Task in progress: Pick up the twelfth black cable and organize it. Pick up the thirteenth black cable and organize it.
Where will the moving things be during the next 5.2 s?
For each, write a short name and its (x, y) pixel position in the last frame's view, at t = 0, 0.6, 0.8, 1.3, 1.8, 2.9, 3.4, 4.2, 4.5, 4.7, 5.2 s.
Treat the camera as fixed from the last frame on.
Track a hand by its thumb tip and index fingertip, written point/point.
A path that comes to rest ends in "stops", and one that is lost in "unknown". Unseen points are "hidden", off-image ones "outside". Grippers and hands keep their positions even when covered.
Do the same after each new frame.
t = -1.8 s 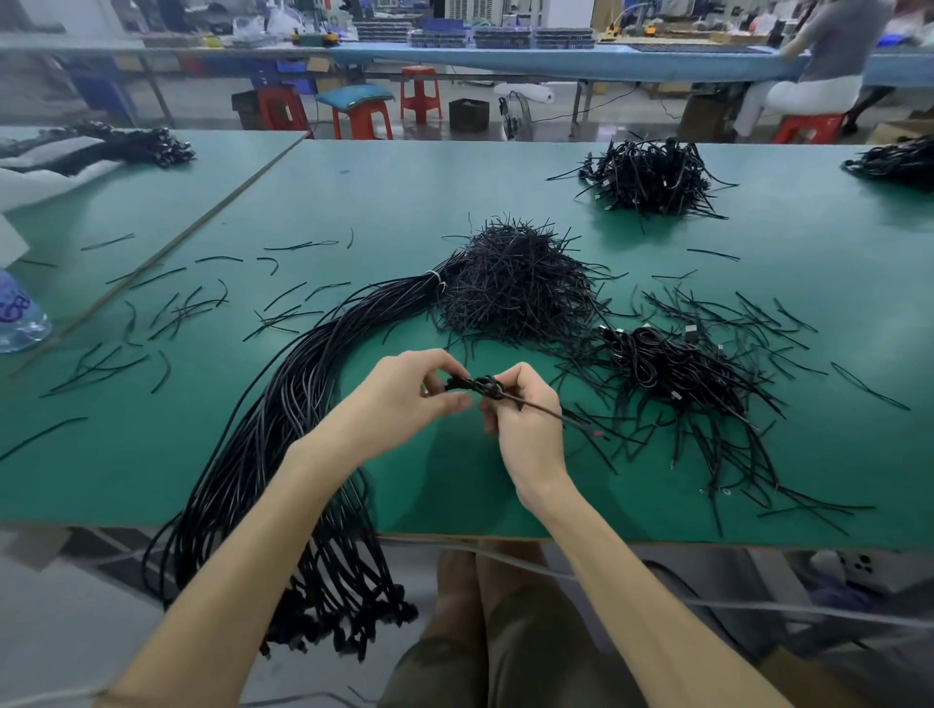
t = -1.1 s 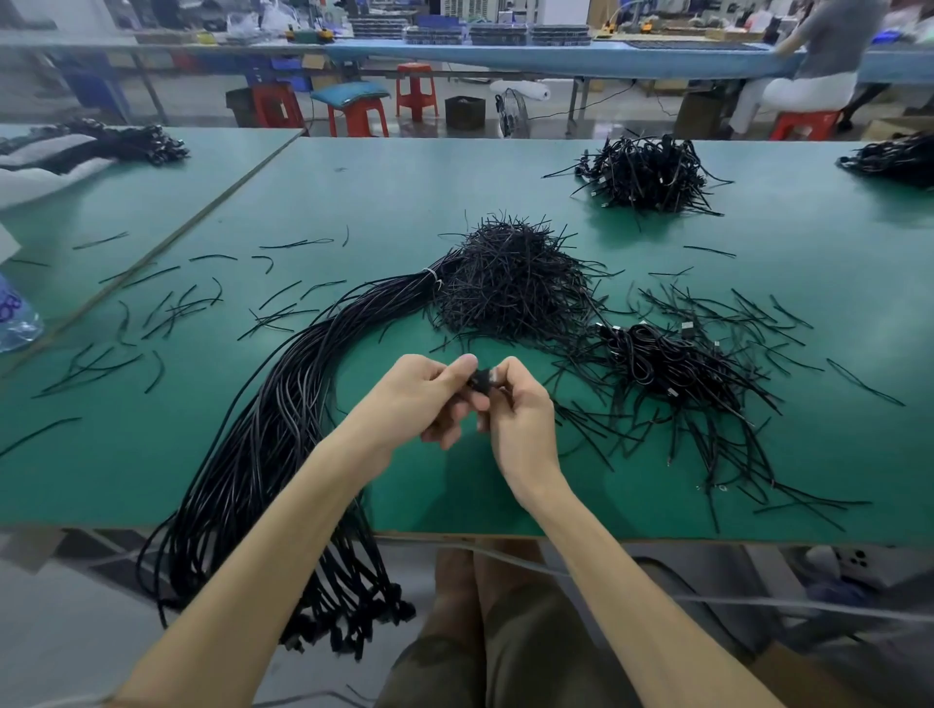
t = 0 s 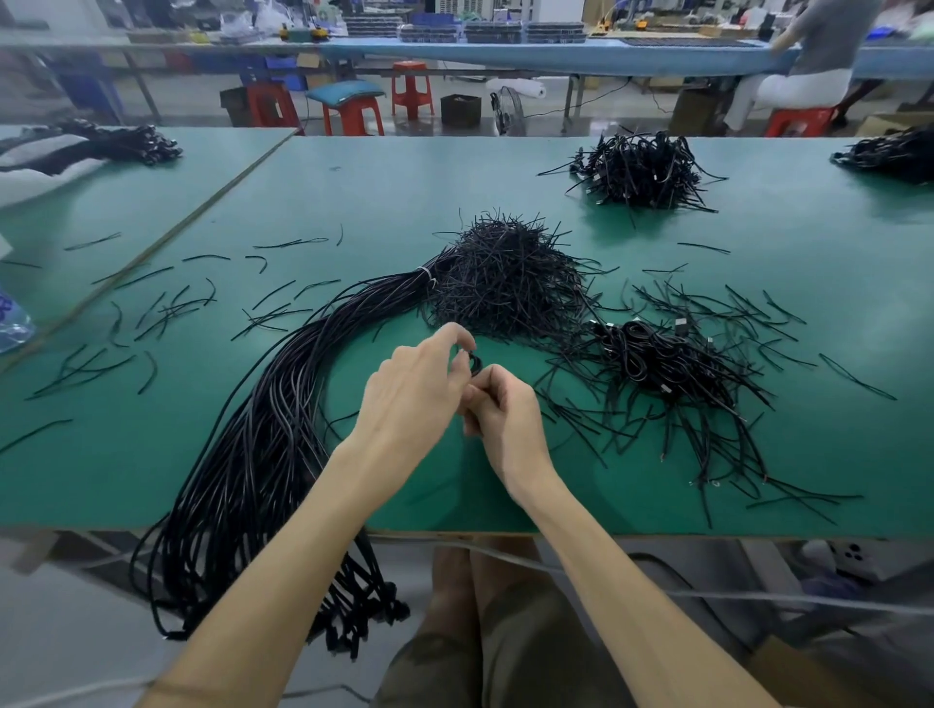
black USB cable: (473, 363) (449, 384) (463, 377) (466, 374) (484, 388) (486, 357) (609, 287) hidden hidden hidden hidden
black USB cable: hidden hidden hidden hidden hidden hidden hidden hidden hidden (373, 338) (403, 363)
left hand: (464, 350)/(475, 346) (457, 402)/(462, 381) (467, 396)/(432, 397) (457, 362)/(441, 411) (475, 382)/(455, 403) (468, 359)/(460, 368) (350, 374)/(319, 378) (313, 378)/(280, 370) (322, 361)/(306, 372) (370, 368)/(356, 399) (404, 397)/(408, 419)
right hand: (467, 389)/(469, 405) (465, 390)/(462, 404) (464, 393)/(460, 401) (464, 384)/(470, 401) (469, 404)/(476, 405) (480, 369)/(466, 373) (613, 291)/(620, 301) (580, 349)/(597, 328) (545, 361)/(549, 343) (497, 380)/(494, 352) (420, 422)/(387, 370)

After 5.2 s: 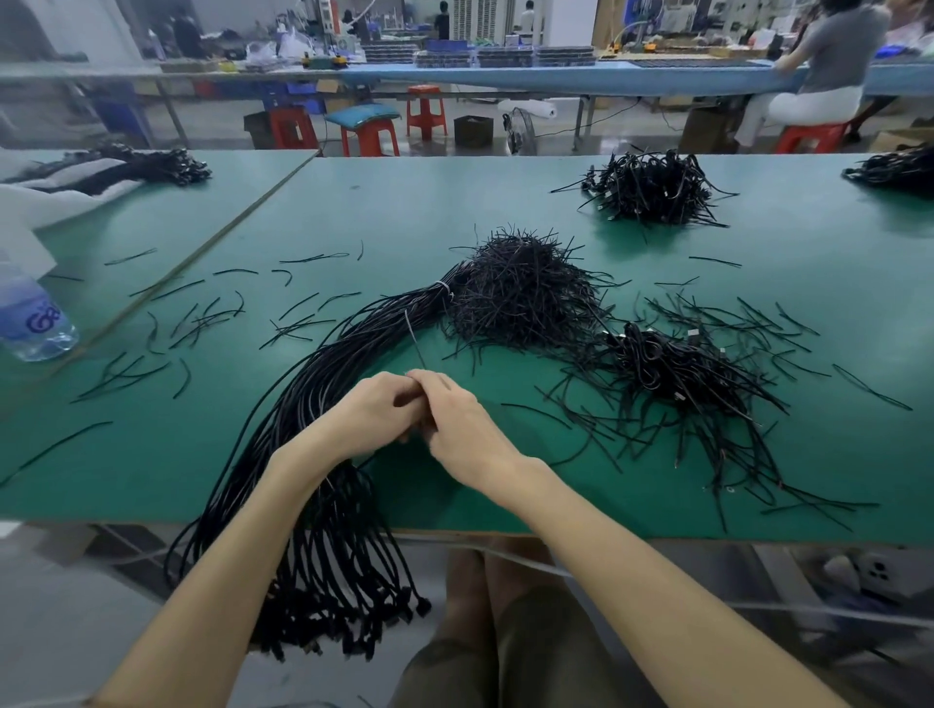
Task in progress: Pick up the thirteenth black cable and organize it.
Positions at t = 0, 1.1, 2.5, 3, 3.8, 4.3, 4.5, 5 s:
black USB cable: (423, 368) (421, 411) (402, 363) (375, 404) (534, 423) (522, 424) (524, 426) (511, 318)
bundle of long black cables: (305, 407) (305, 407) (319, 387) (315, 382) stops
left hand: (424, 400)/(428, 422) (392, 374)/(382, 402) (405, 323)/(386, 305) (375, 308)/(358, 310) (384, 315)/(375, 294) (487, 438)/(469, 430) (486, 439)/(471, 438) (518, 298)/(514, 315)
right hand: (439, 425)/(407, 375) (429, 422)/(425, 359) (411, 366)/(398, 381) (383, 412)/(388, 431) (557, 327)/(542, 339) (583, 334)/(564, 340) (585, 334)/(566, 341) (536, 319)/(524, 312)

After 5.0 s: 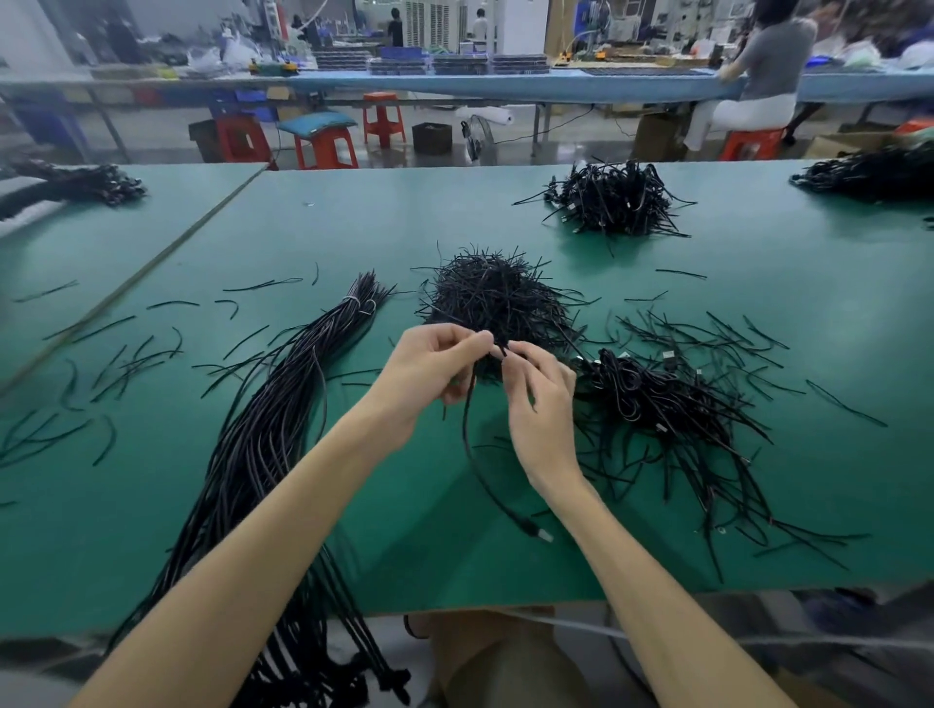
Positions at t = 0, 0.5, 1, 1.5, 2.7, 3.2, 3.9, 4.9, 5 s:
black USB cable: (482, 358) (473, 359) (453, 362) (437, 424) (416, 413) (467, 418) (420, 388) (418, 388) (404, 388)
left hand: (488, 337)/(484, 356) (426, 375)/(444, 340) (343, 336)/(381, 335) (392, 345)/(396, 397) (374, 343)/(396, 356) (471, 421)/(451, 451) (398, 353)/(443, 349) (409, 358)/(438, 354) (377, 352)/(424, 346)
right hand: (509, 357)/(495, 347) (538, 363)/(520, 385) (530, 371)/(514, 388) (500, 374)/(498, 416) (434, 419)/(468, 456) (478, 415)/(482, 432) (450, 413)/(458, 435) (457, 407)/(463, 430) (449, 414)/(457, 433)

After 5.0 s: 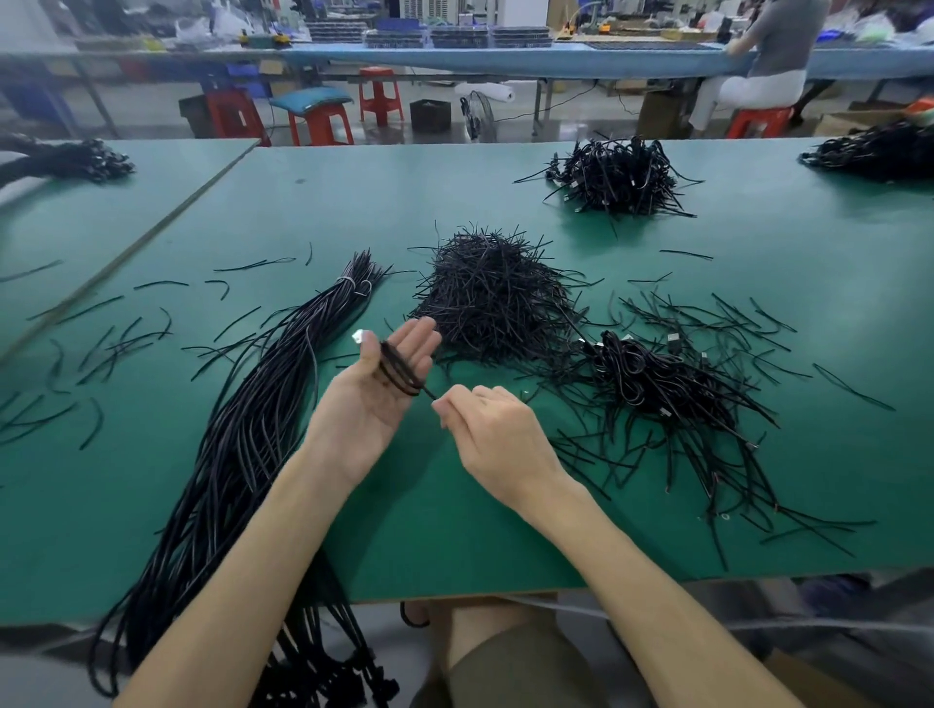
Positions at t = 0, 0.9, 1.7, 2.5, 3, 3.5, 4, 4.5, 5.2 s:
black USB cable: (400, 371) (437, 372) (441, 390) (452, 397) (385, 345) (388, 344) (400, 355) stops
left hand: (372, 334)/(421, 328) (430, 361)/(445, 399) (451, 387)/(440, 384) (446, 393)/(431, 417) (367, 347)/(380, 384) (369, 346)/(387, 381) (387, 350)/(400, 387) stops
right hand: (447, 398)/(455, 418) (434, 411)/(445, 355) (473, 401)/(454, 392) (461, 406)/(455, 397) (506, 387)/(506, 323) (451, 395)/(467, 358) (492, 398)/(481, 392) (470, 383)/(470, 376) (476, 387)/(480, 397)

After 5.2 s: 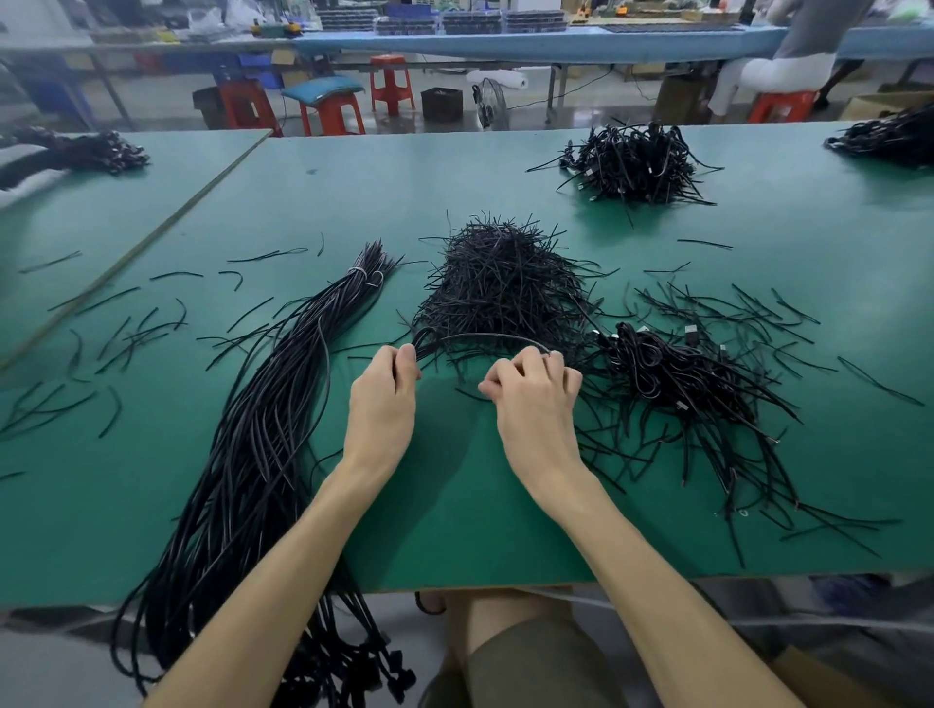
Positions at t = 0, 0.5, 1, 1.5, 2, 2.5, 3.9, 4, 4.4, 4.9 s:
black USB cable: (419, 346) (458, 360) (457, 359) (476, 374) (481, 378) (480, 376) (454, 403) (453, 401) (475, 383) (480, 370)
black twist tie: (474, 394) (461, 379) (457, 387) (473, 387) (488, 387) (504, 387) (468, 393) (466, 392) (491, 397) (484, 397)
left hand: (404, 345)/(413, 382) (444, 361)/(441, 391) (439, 358)/(437, 390) (459, 369)/(442, 402) (462, 366)/(453, 399) (462, 365)/(453, 405) (454, 376)/(464, 368) (450, 374)/(456, 373) (458, 371)/(445, 387) (454, 360)/(453, 394)
right hand: (488, 379)/(491, 389) (471, 378)/(473, 381) (473, 376)/(475, 385) (455, 379)/(472, 326) (458, 380)/(457, 369) (468, 393)/(472, 386) (492, 393)/(478, 405) (493, 394)/(477, 402) (515, 384)/(497, 385) (513, 381)/(487, 372)

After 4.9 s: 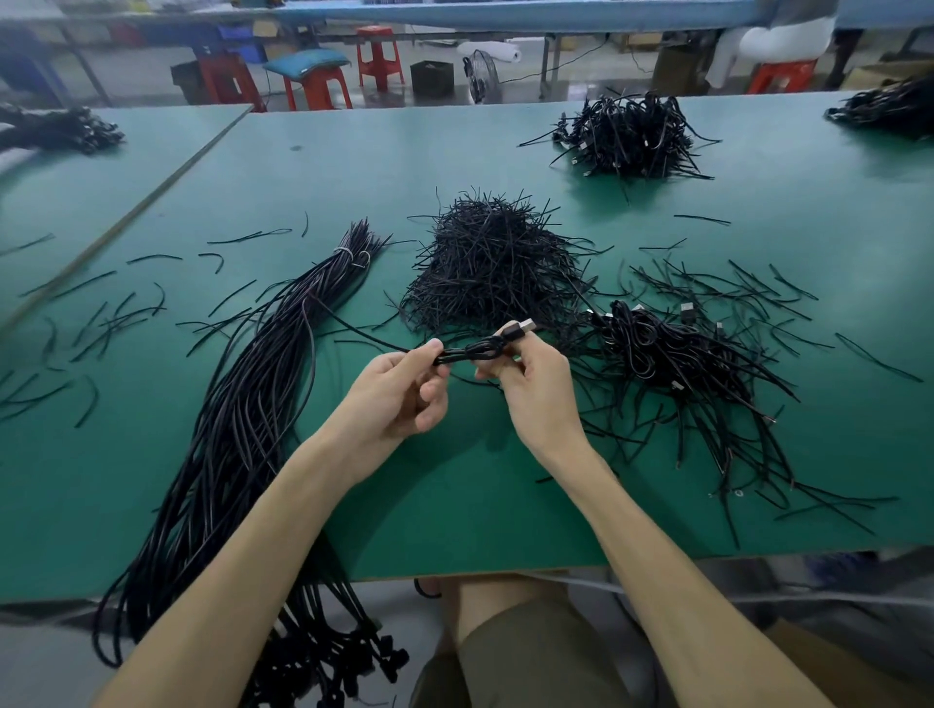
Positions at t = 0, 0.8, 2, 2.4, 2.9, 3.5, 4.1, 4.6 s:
black USB cable: (470, 352) (474, 366) (496, 338) (490, 340) (499, 337) (472, 369) (475, 374) (478, 361)
black twist tie: (474, 380) hidden (489, 354) (481, 354) (486, 351) hidden hidden hidden
left hand: (442, 342)/(441, 377) (496, 385)/(476, 410) (464, 351)/(471, 368) (465, 355)/(468, 370) (459, 362)/(446, 350) (453, 382)/(493, 336) (460, 375)/(496, 334) (469, 369)/(471, 355)
right hand: (505, 363)/(477, 354) (491, 370)/(486, 377) (504, 350)/(500, 349) (491, 352)/(489, 355) (498, 340)/(484, 350) (474, 371)/(470, 380) (474, 369)/(472, 381) (467, 371)/(469, 380)

